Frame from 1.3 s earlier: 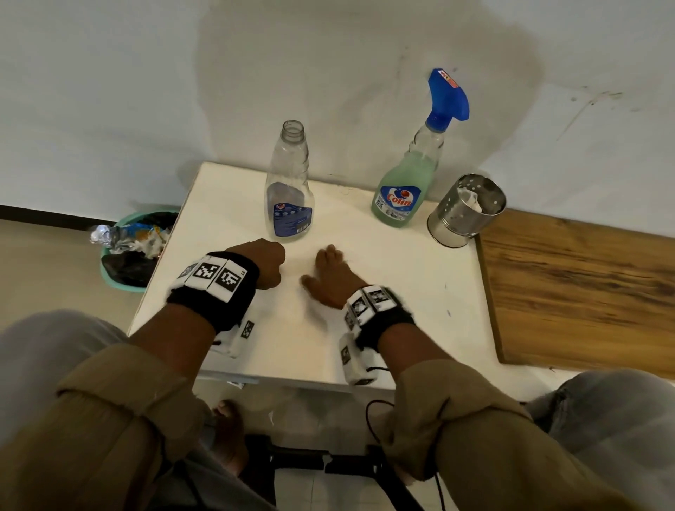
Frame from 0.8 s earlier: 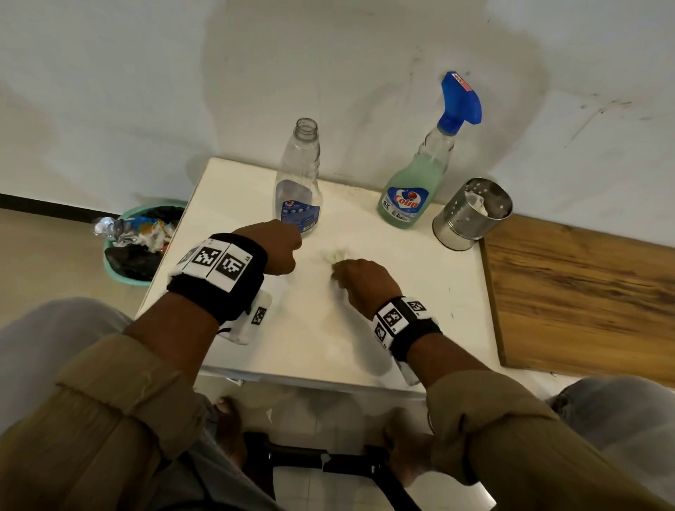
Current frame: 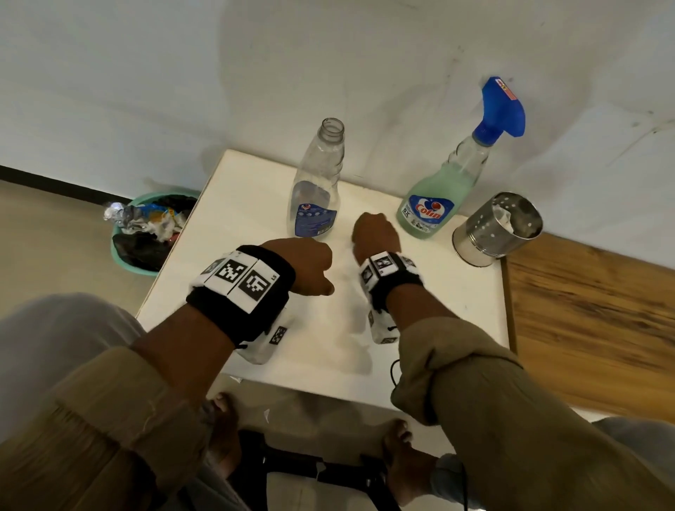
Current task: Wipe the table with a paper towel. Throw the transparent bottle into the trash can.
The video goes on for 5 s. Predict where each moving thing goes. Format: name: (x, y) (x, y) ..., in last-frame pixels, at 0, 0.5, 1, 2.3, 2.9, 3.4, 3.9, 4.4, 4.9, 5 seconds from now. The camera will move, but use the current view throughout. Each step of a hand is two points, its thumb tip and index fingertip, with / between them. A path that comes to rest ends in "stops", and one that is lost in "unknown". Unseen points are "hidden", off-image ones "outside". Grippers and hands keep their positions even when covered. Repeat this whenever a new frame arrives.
small crumpled white paper towel: hidden hidden hidden hidden hidden (378, 276) (326, 269) (123, 141) hidden hidden
left hand: (335, 283)/(326, 261) (329, 286)/(305, 287) (321, 280)/(305, 282) (306, 261)/(309, 262) (325, 285)/(338, 262) (380, 297)/(388, 266) (337, 289)/(331, 266) (132, 155)/(130, 144) (143, 167)/(124, 150) (140, 147)/(125, 136)
right hand: (359, 234)/(357, 231) (382, 277)/(375, 275) (371, 263)/(367, 259) (304, 297)/(300, 295) (413, 323)/(407, 320) (389, 284)/(387, 274) (355, 284)/(350, 270) (329, 315)/(322, 302) (334, 303)/(330, 301) (341, 301)/(333, 298)

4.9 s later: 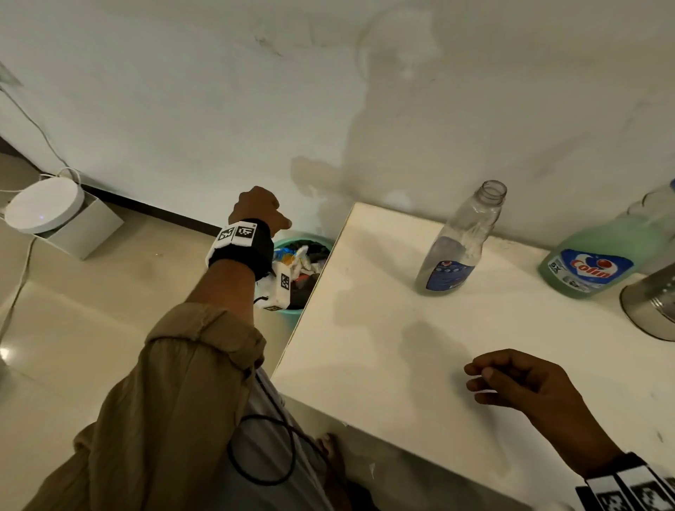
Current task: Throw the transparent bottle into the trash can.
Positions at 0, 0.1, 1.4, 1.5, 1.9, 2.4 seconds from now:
transparent capless bottle with blue label: (460, 242) (460, 242) (282, 201) (276, 216) (286, 253) (289, 267)
left hand: (295, 224)/(281, 210) (297, 209)/(286, 200) (292, 184)/(267, 169) (287, 204)/(259, 193) (273, 246)/(260, 249) (266, 273)/(237, 277)
right hand: (490, 377)/(475, 369) (489, 371)/(477, 365) (498, 375)/(488, 369) (504, 377)/(493, 370) (501, 367)/(492, 363) (496, 360)/(495, 357)

